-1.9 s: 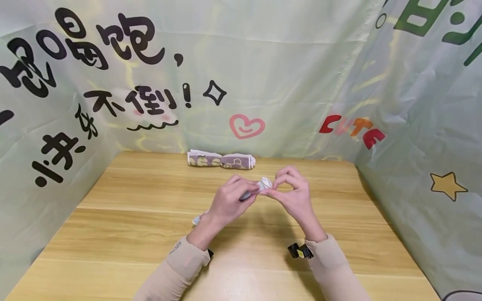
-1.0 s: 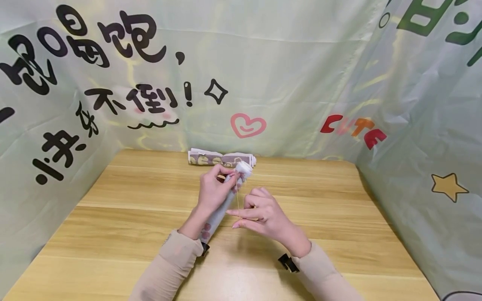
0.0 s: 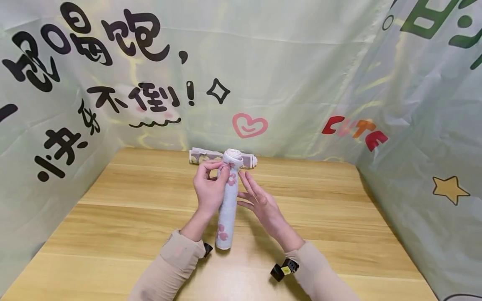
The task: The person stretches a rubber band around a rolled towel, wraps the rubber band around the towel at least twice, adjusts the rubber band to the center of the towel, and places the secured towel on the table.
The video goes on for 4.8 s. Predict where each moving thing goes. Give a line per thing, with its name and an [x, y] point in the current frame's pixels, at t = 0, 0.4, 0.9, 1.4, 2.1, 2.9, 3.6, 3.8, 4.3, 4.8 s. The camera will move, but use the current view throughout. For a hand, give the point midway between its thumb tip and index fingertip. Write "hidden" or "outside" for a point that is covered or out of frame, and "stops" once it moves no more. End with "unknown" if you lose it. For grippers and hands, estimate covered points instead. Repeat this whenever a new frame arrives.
light blue floral rolled towel: [228, 205] [237, 188] [201, 207] [212, 202] [227, 203] [230, 216] [230, 212] [232, 212] [244, 189] [204, 196]
thin yellow rubber band: [238, 171] [249, 179] [260, 189] [270, 198] [246, 190] [249, 185] [248, 176] [250, 175] [255, 181] [254, 187]
left hand: [229, 167] [244, 175] [260, 198] [266, 214] [245, 178] [251, 184] [244, 174] [245, 174] [253, 182] [255, 191]
right hand: [257, 182] [256, 183] [261, 181] [268, 180] [250, 206] [250, 201] [258, 191] [261, 184] [266, 177] [261, 183]

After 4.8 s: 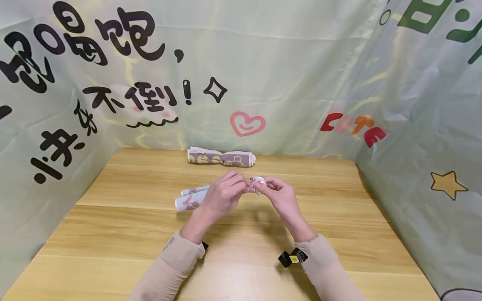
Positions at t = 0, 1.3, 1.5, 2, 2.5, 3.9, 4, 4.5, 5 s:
light blue floral rolled towel: [202, 196] [244, 192] [231, 210] [235, 215] [247, 228] [256, 232] [255, 232] [258, 224] [262, 219]
left hand: [253, 190] [251, 186] [255, 187] [257, 177] [256, 180] [250, 180] [250, 180] stops
right hand: [259, 182] [260, 182] [264, 181] [271, 178] [267, 179] [253, 195] [251, 197] [254, 192] [255, 189]

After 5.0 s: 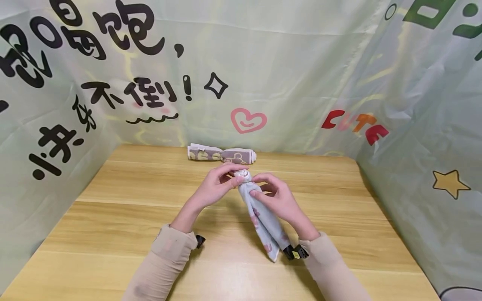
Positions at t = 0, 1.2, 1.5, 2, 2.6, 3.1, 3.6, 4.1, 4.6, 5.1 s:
light blue floral rolled towel: [263, 217] [258, 220] [258, 222] [258, 223] [262, 220] [260, 221] [259, 224] stops
thin yellow rubber band: [246, 183] [244, 183] [246, 185] [245, 185] [243, 185] [240, 187] [245, 192] [243, 195] [242, 197] [247, 194]
left hand: [249, 174] [247, 176] [250, 177] [248, 174] [246, 174] [242, 175] [248, 179] [249, 181] [247, 185] [250, 190]
right hand: [256, 187] [249, 188] [249, 191] [250, 192] [253, 189] [249, 189] [248, 195] [249, 199] [247, 200] [250, 197]

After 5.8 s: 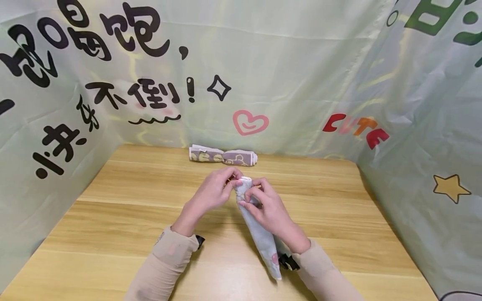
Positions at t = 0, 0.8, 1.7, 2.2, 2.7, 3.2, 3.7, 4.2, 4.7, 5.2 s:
thin yellow rubber band: [242, 196] [244, 196] [245, 194] [247, 187] [243, 187] [244, 191] [246, 192] [246, 189] [245, 191] [244, 185]
left hand: [245, 182] [246, 184] [248, 183] [248, 177] [245, 176] [249, 178] [250, 179] [249, 176] stops
right hand: [248, 202] [250, 203] [251, 195] [255, 189] [251, 190] [248, 196] [251, 198] [250, 192] stops

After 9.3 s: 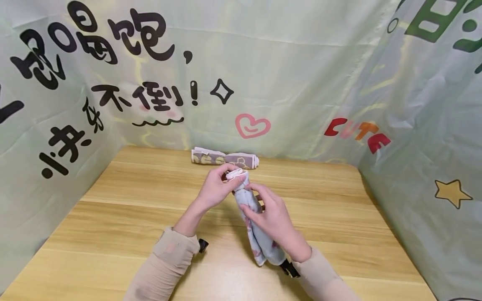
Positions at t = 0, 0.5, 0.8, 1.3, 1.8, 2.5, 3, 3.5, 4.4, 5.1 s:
light blue floral rolled towel: [253, 223] [254, 225] [249, 220] [251, 215] [252, 218] [251, 207] [253, 206] [246, 209] [250, 212] [249, 206]
thin yellow rubber band: [242, 189] [245, 196] [243, 202] [245, 195] [244, 192] [245, 187] [248, 200] [243, 200] [243, 189] [245, 189]

